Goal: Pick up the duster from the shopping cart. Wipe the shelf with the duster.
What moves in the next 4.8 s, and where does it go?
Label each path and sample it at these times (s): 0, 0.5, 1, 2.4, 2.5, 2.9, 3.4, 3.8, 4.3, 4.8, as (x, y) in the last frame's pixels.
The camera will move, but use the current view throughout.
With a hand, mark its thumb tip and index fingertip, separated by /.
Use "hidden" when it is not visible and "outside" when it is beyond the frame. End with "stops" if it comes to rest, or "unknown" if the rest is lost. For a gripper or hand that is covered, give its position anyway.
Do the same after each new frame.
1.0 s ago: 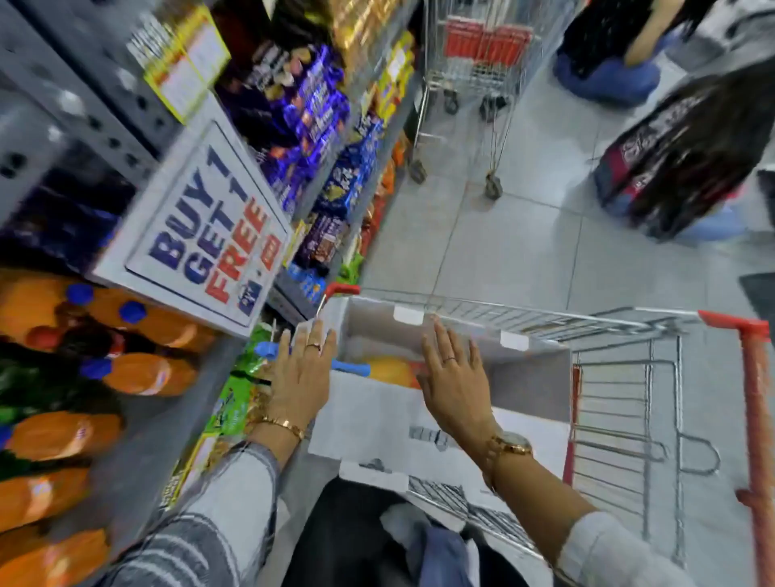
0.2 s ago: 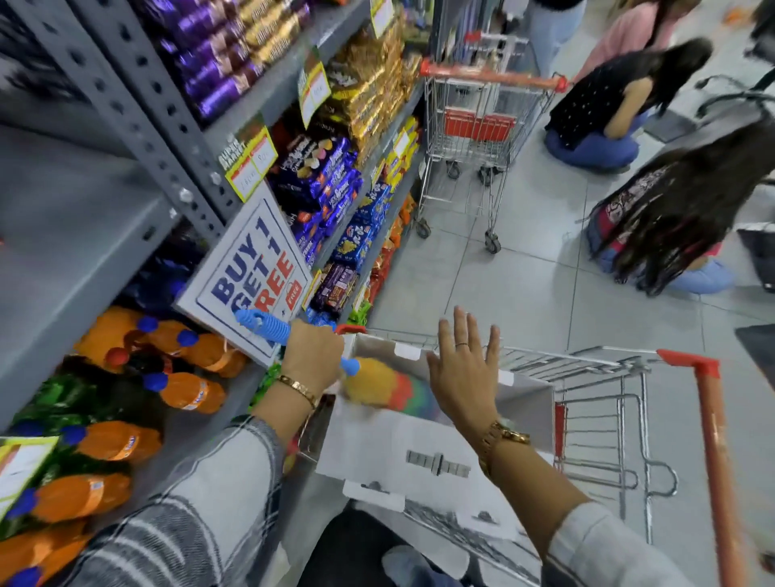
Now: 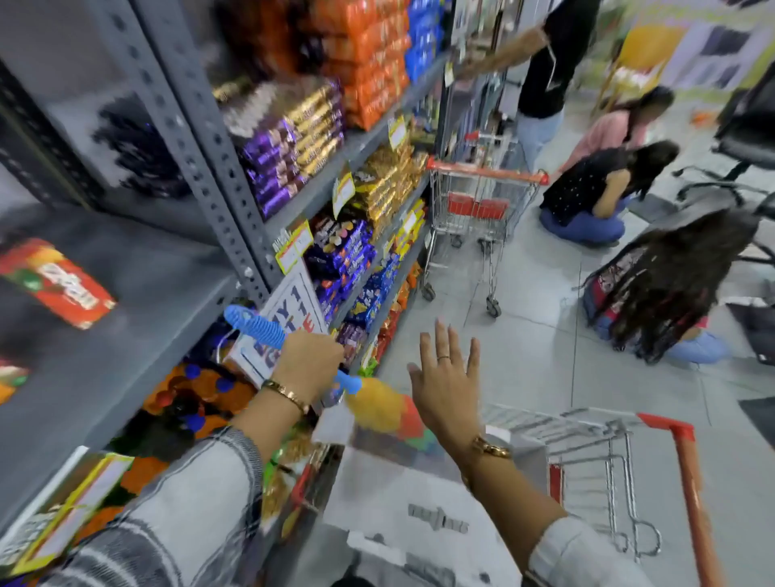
rainbow feather duster with blue handle: (367, 398) (149, 258) hidden hidden hidden hidden hidden hidden hidden hidden
left hand: (320, 355)/(314, 369) (58, 135)/outside unknown
right hand: (417, 366)/(429, 341) (277, 201)/(315, 146) unknown

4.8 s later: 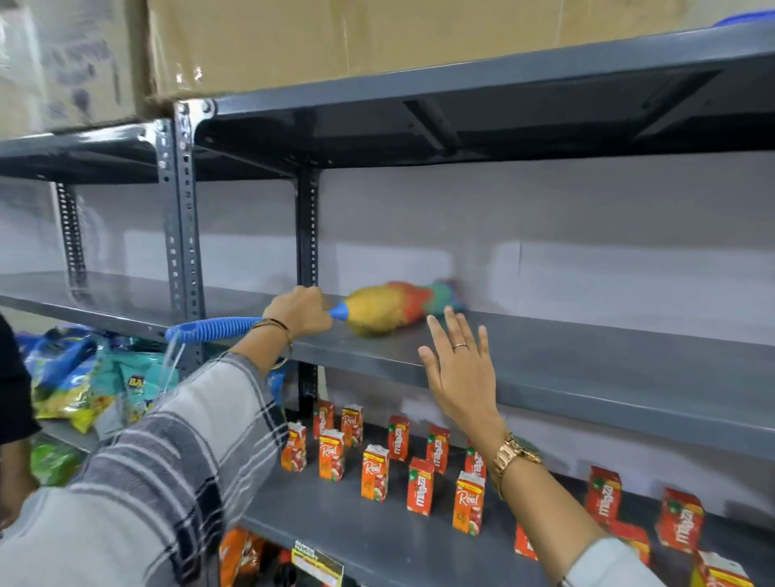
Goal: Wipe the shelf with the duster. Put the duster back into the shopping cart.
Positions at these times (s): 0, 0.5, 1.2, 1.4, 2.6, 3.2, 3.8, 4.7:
rainbow feather duster with blue handle: (358, 310) (309, 324) (297, 324) (312, 313) (566, 360) (709, 382) outside outside
left hand: (326, 320)/(326, 327) (261, 336)/(259, 347) (258, 340)/(250, 338) (290, 325)/(277, 322) (504, 353)/(509, 360) (617, 350)/(620, 354) outside outside
right hand: (423, 339)/(432, 317) (380, 335)/(390, 318) (382, 338)/(393, 326) (383, 342)/(394, 328) (586, 365)/(601, 345) outside outside unknown

